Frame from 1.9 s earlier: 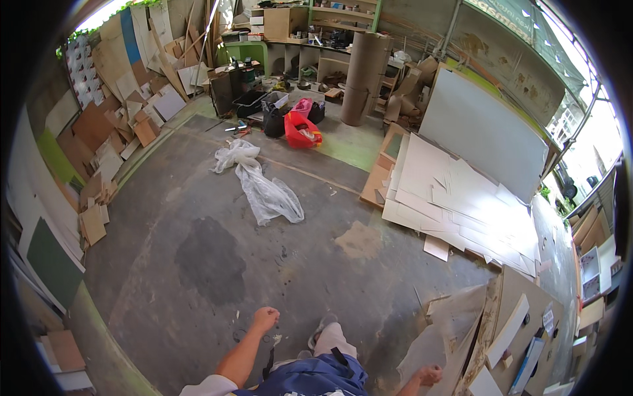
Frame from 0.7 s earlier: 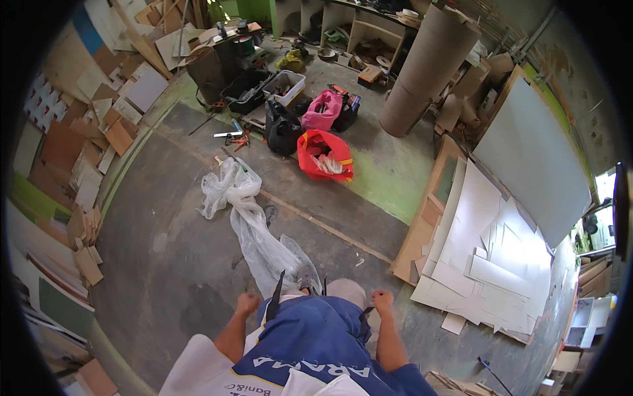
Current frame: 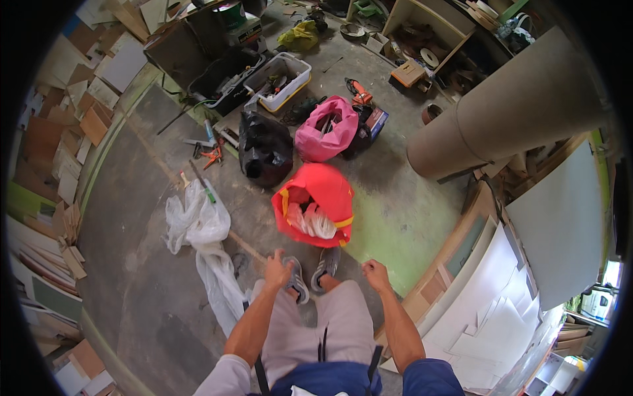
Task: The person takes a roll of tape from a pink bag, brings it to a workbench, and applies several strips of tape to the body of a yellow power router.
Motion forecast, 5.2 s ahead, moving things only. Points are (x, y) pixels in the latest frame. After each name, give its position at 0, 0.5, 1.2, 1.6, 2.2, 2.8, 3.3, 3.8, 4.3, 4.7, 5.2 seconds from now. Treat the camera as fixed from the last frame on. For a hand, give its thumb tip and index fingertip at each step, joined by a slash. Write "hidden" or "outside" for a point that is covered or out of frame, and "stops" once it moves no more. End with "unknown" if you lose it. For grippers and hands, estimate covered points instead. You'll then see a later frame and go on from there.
red bag with yellow handles: (315, 205) (306, 201) (321, 192) (315, 189) (301, 192) stops
pink tote bag: (326, 129) (326, 129) (326, 129) (326, 129) (326, 129) (324, 132) (320, 134) (317, 137) (316, 135) stops
roll of masking tape: hidden hidden hidden hidden hidden hidden hidden hidden (312, 133) (352, 151) outside
white and pink crumpled bundle: (314, 221) (313, 223) (339, 189) (327, 171) (286, 202) hidden hidden hidden hidden hidden hidden
left hand: (289, 263)/(278, 250) (294, 232)/(288, 227) (283, 209)/(278, 193) (284, 217)/(277, 196) (276, 218)/(272, 213) (340, 151)/(338, 152) (299, 165)/(288, 135) (295, 156)/(284, 128) (306, 159)/(281, 146) (342, 165)/(329, 168) outside
right hand: (359, 265)/(359, 269) (299, 231)/(295, 214) (337, 162)/(340, 159) (338, 153)/(334, 149) (325, 169)/(327, 169) (354, 163)/(351, 163) (326, 136)/(327, 137) (300, 147)/(296, 142) (318, 133)/(311, 125) (364, 162)/(366, 147) outside

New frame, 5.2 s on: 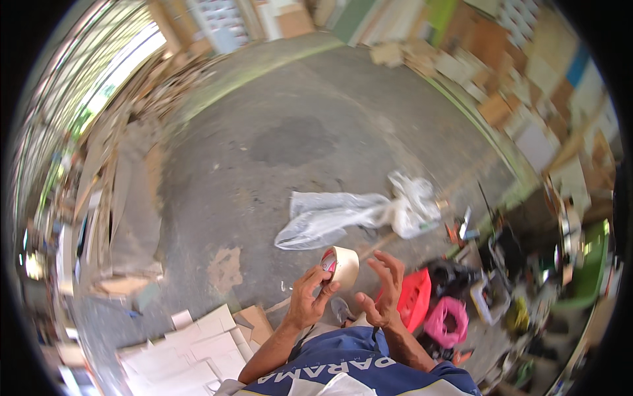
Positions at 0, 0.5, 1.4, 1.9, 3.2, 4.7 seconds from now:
roll of masking tape: (339, 267) (215, 236) (131, 169) (153, 138) (120, 122) (106, 119)
yellow power router: hidden (96, 178) (96, 178) (96, 178) (97, 175) (110, 124)
small grey metal plate: hidden hidden hidden (112, 129) (112, 129) (104, 118)
left hand: (336, 284)/(333, 279) (197, 242)/(206, 245) (127, 175)/(130, 174) (107, 178)/(110, 177) (95, 170)/(95, 176) (110, 119)/(106, 125)
right hand: (353, 297)/(361, 269) (248, 219)/(249, 226) (135, 168)/(136, 168) (154, 133)/(155, 135) (120, 122)/(120, 121) (107, 115)/(104, 120)

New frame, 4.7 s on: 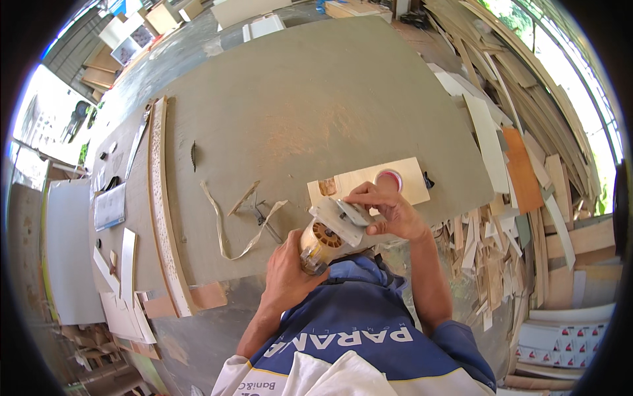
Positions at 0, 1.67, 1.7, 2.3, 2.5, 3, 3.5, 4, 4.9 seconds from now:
roll of masking tape: (389, 182) (389, 182) (389, 182) (389, 182) (389, 182) (387, 184) (400, 184) (408, 194) (384, 194)
yellow power router: (321, 243) (293, 224) (292, 223) (293, 227) (303, 225) (318, 211) (356, 196) (355, 195) (367, 166)
small grey metal plate: (353, 212) (327, 190) (326, 189) (326, 181) (363, 150) (370, 155) stops
left hand: (327, 270)/(307, 236) (317, 255)/(303, 216) (316, 254)/(302, 216) (320, 247)/(304, 211) (326, 240)/(305, 205) (331, 219)/(312, 198) (361, 201)/(343, 188) (355, 203)/(340, 191) (363, 217)/(360, 205)
right hand: (366, 237)/(348, 200) (337, 203)/(328, 181) (335, 202)/(327, 181) (336, 182)/(329, 169) (356, 155)/(360, 146) (390, 186)/(391, 169) (399, 204)/(401, 197) (409, 215)/(414, 208) (390, 221)/(394, 214)

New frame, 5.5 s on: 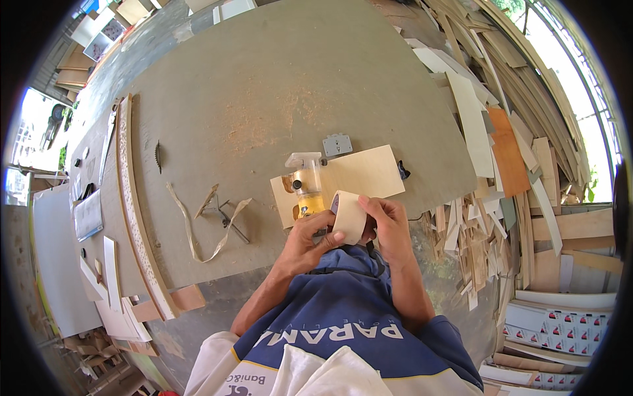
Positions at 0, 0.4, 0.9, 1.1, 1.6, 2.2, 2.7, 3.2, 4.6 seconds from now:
roll of masking tape: (348, 217) (322, 210) (335, 220) (326, 224) (318, 272) (321, 281) (323, 276) (332, 239) (301, 238)
left hand: (343, 231)/(340, 227) (295, 187)/(321, 189) (338, 244)/(338, 224) (321, 237)/(327, 223) (324, 253)/(332, 256) (328, 259)/(336, 266) (328, 246)/(334, 259) (329, 274)/(329, 244) (310, 241)/(300, 235)
right hand: (365, 196)/(361, 216) (337, 237)/(341, 225) (359, 215)/(357, 210) (356, 231)/(357, 219) (335, 280)/(338, 268) (338, 286)/(342, 275) (341, 273)/(343, 265) (353, 224)/(352, 229) (431, 178)/(434, 175)

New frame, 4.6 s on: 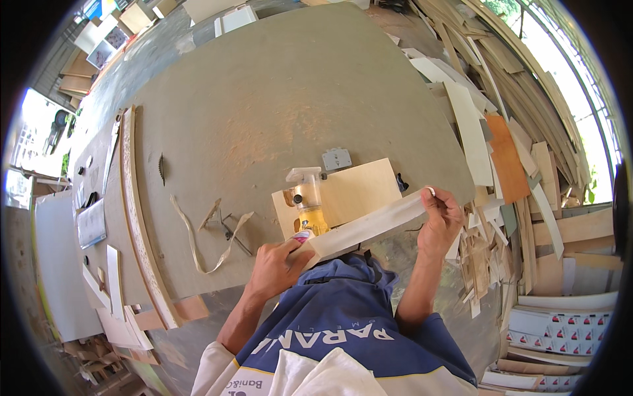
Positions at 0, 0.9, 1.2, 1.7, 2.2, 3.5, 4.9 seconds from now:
roll of masking tape: (302, 250) (295, 253) (255, 196) (256, 178) stops
strip of masking tape: (368, 227) (385, 234) (489, 191) (436, 227) (400, 222) (351, 203) (350, 205)
left hand: (311, 254)/(301, 248) (293, 237)/(295, 251) (243, 185)/(250, 199) (269, 180)/(260, 175) (322, 232)/(326, 229) (294, 210)/(296, 212) (295, 207)/(296, 210)
right hand: (428, 191)/(431, 187) (485, 207)/(492, 205) (571, 239)/(578, 231) (493, 206)/(514, 197) (478, 187)/(482, 181) (406, 182)/(407, 183) (402, 187)/(402, 189)

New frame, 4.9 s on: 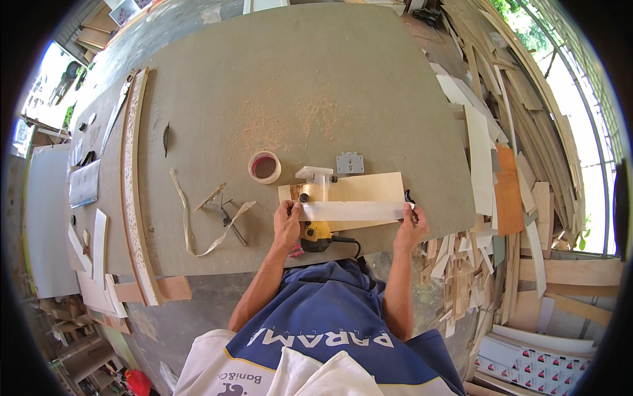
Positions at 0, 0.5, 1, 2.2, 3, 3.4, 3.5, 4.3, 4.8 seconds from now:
yellow power router: (315, 209) (315, 209) (317, 207) (315, 221) (306, 250) (292, 233) (290, 228) (283, 242) (273, 225)
strip of masking tape: (353, 211) (350, 210) (351, 209) (354, 210) (314, 215) (301, 201) (304, 198) (298, 209) (296, 201)
left hand: (298, 203)/(298, 206) (293, 205)/(286, 203) (335, 223)/(304, 210) (318, 246)/(311, 201) (282, 280)/(305, 207) (275, 251)/(290, 186) (274, 241)/(288, 184) (273, 258)/(301, 205) (277, 243)/(284, 202)
right hand: (407, 203)/(407, 205) (398, 203)/(400, 205) (396, 203)/(397, 205) (412, 173)/(409, 172) (341, 159)/(339, 160) (340, 153)/(337, 155) (341, 151)/(339, 155) (334, 165)/(333, 167) (334, 162)/(334, 164)

